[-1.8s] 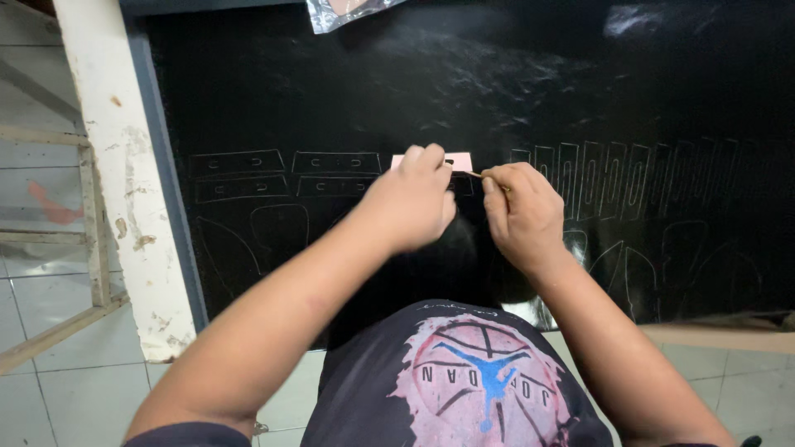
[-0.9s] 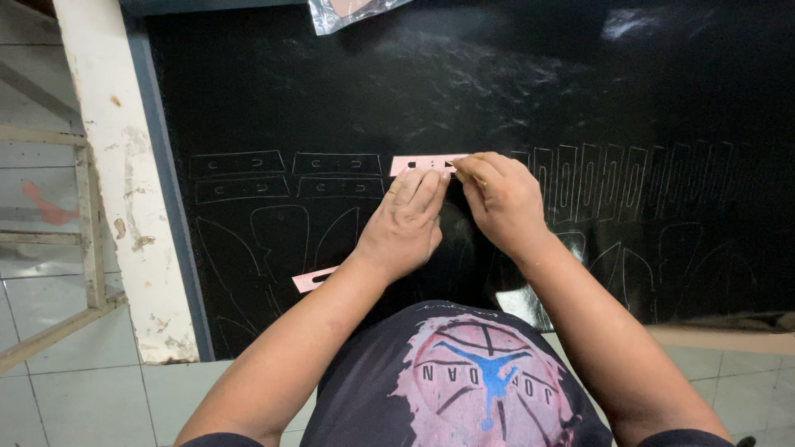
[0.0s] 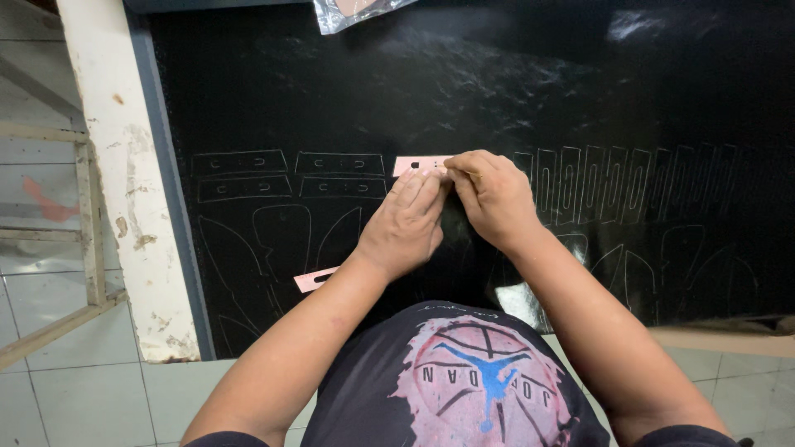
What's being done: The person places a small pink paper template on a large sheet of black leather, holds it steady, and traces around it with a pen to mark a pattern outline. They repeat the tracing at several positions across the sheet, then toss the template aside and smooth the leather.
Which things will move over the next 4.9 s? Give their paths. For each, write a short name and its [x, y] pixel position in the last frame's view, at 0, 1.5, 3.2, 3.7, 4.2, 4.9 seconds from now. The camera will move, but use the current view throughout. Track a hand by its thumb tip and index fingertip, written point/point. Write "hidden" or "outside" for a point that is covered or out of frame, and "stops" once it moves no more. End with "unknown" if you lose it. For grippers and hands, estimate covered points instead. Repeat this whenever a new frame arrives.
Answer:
pink paper template with two holes: [434, 165] [420, 163] hidden [482, 317] [506, 214] [506, 207]
thin gold pen: [462, 173] [435, 168] [509, 303] [455, 230] [510, 207] [488, 210]
right hand: [452, 171]/[448, 164] [430, 170]/[428, 163] [507, 310]/[502, 299] [453, 227]/[467, 205] [492, 208]/[493, 202] [483, 220]/[483, 196]

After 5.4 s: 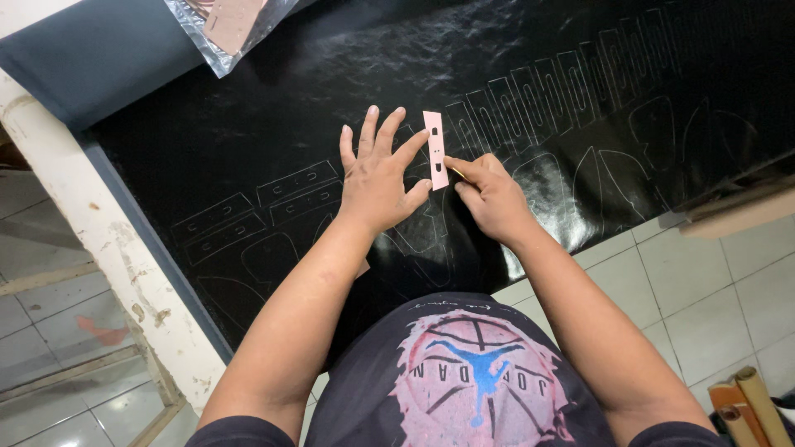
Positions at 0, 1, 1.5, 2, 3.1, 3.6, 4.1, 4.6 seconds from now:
pink paper template with two holes: [436, 150] [452, 154] [448, 164] [487, 252] outside outside outside outside
pink paper template with long slot: [363, 268] [363, 268] [337, 286] [358, 275] hidden hidden hidden hidden
thin gold pen: [458, 173] [464, 156] [473, 182] [483, 210] [760, 303] [784, 198] outside outside
left hand: [428, 189]/[426, 134] [308, 280]/[295, 258] [330, 292]/[324, 271] [344, 281]/[341, 257] [526, 199]/[497, 184] [542, 201]/[506, 195] [664, 143]/[650, 127] outside/[788, 15]
right hand: [461, 188]/[447, 160] [454, 167]/[466, 147] [448, 159]/[462, 140] [463, 223]/[475, 218] [749, 300]/[742, 296] [776, 201]/[764, 195] outside outside

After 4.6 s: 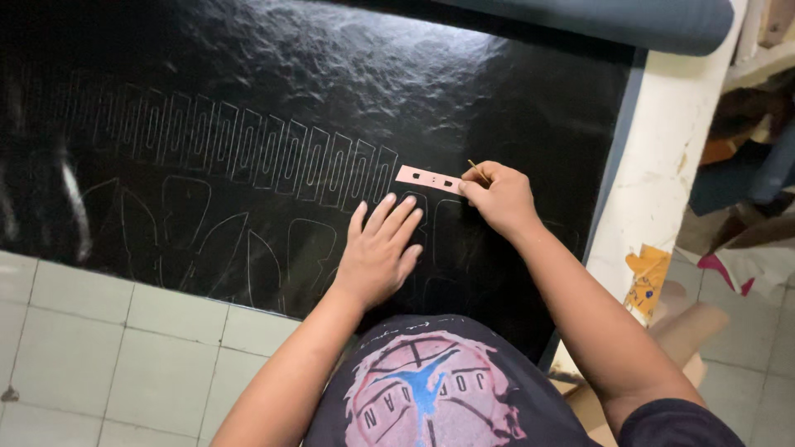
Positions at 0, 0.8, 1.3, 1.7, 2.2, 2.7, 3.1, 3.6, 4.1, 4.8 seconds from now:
pink paper template with two holes: [432, 180] [434, 183] [437, 181] [438, 182] [439, 183] [439, 182] [442, 182] [532, 195] [439, 179] [437, 182]
thin gold pen: [478, 171] [479, 188] [484, 188] [484, 190] [488, 192] [480, 181] [482, 182] [584, 201] [482, 176] [482, 171]
left hand: [414, 250]/[413, 212] [404, 226]/[398, 187] [404, 218]/[397, 186] [405, 214]/[399, 184] [405, 213]/[400, 185] [404, 213]/[400, 183] [402, 211]/[399, 181] [399, 210]/[397, 182] stops
right hand: [463, 184]/[464, 182] [467, 201]/[467, 181] [471, 197]/[473, 183] [471, 196]/[474, 183] [487, 197]/[476, 184] [467, 193]/[474, 183] [478, 192]/[483, 186] [564, 207]/[567, 205] [475, 185]/[477, 182] [470, 184]/[471, 184]

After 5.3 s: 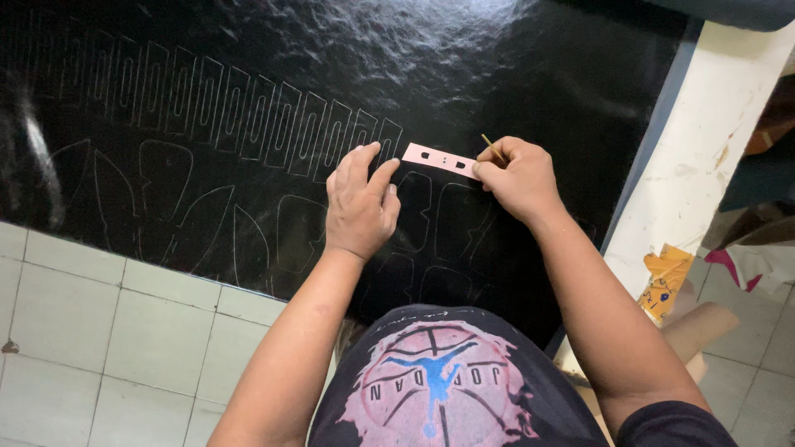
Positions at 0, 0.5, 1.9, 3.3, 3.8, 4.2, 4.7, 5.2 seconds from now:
pink paper template with two holes: [442, 160] [524, 173] [573, 198] [568, 200] [567, 199] stops
thin gold pen: [494, 149] [586, 167] [616, 234] [612, 232] [612, 217] [610, 218] [636, 212] [588, 182]
left hand: [391, 190]/[393, 162] [392, 189]/[392, 154] [515, 217]/[536, 189] [512, 211]/[533, 192] [533, 198]/[541, 184] [534, 199]/[544, 190] [557, 241]/[561, 208] [556, 245]/[562, 210]
right hand: [478, 166]/[481, 166] [559, 181]/[560, 178] [597, 236]/[609, 216] [598, 231]/[603, 221] [593, 217]/[602, 202] [592, 219]/[600, 205] [620, 204]/[619, 194] [599, 180]/[590, 179]

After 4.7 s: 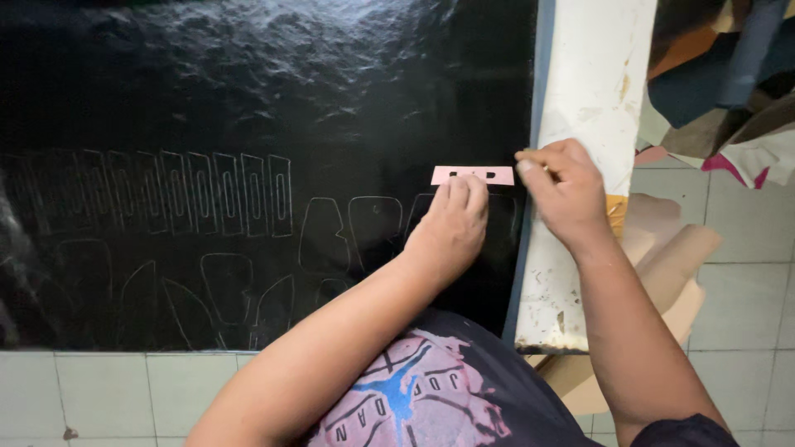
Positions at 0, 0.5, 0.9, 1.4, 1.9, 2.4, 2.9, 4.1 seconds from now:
pink paper template with two holes: [473, 174] [472, 174] [475, 174] [445, 179] [444, 179] [450, 176] [477, 174] [503, 176]
thin gold pen: [542, 168] [476, 155] [530, 146] [453, 165] [448, 163] [462, 165] [535, 168] [488, 199]
left hand: [477, 218]/[472, 184] [480, 221]/[476, 185] [478, 226]/[474, 184] [476, 236]/[474, 201] [477, 238]/[475, 203] [483, 242]/[477, 202] [482, 225]/[478, 188] [489, 183]/[489, 168]
right hand: [523, 165]/[521, 154] [483, 151]/[478, 151] [531, 152]/[522, 146] [447, 170]/[448, 168] [442, 169]/[443, 169] [458, 167]/[456, 165] [525, 170]/[527, 169] [478, 198]/[477, 194]

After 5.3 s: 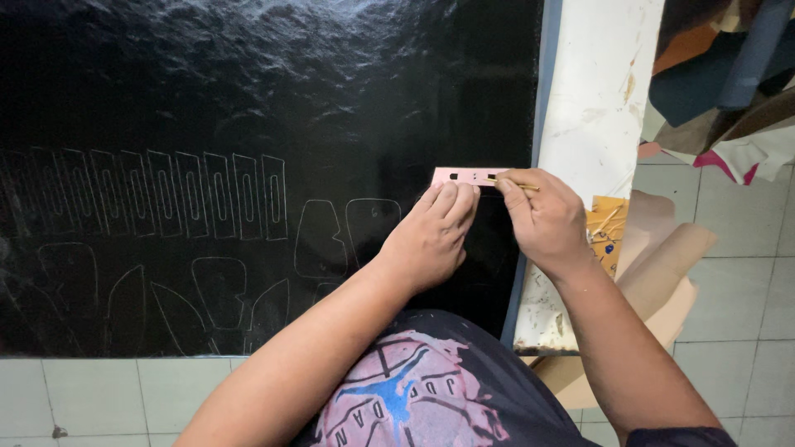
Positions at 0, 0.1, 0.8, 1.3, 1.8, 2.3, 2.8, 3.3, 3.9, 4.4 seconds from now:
pink paper template with two holes: [473, 176] [473, 177] [475, 176] [459, 175] [474, 176] [403, 172] [386, 177] stops
thin gold pen: [518, 185] [512, 186] [504, 181] [477, 187] [501, 166] [449, 173] [452, 177] [439, 212] [436, 218] [436, 218]
left hand: [464, 245]/[473, 193] [462, 247]/[472, 193] [463, 250]/[470, 194] [466, 253]/[468, 205] [449, 250]/[459, 205] [367, 224]/[357, 192] [351, 190]/[340, 165] [343, 191]/[339, 175] stops
right hand: [505, 181]/[506, 178] [498, 183]/[500, 179] [490, 179]/[492, 175] [469, 182]/[469, 178] [498, 182]/[496, 162] [444, 178]/[441, 172] [449, 181]/[442, 170] [437, 213]/[430, 186] stops

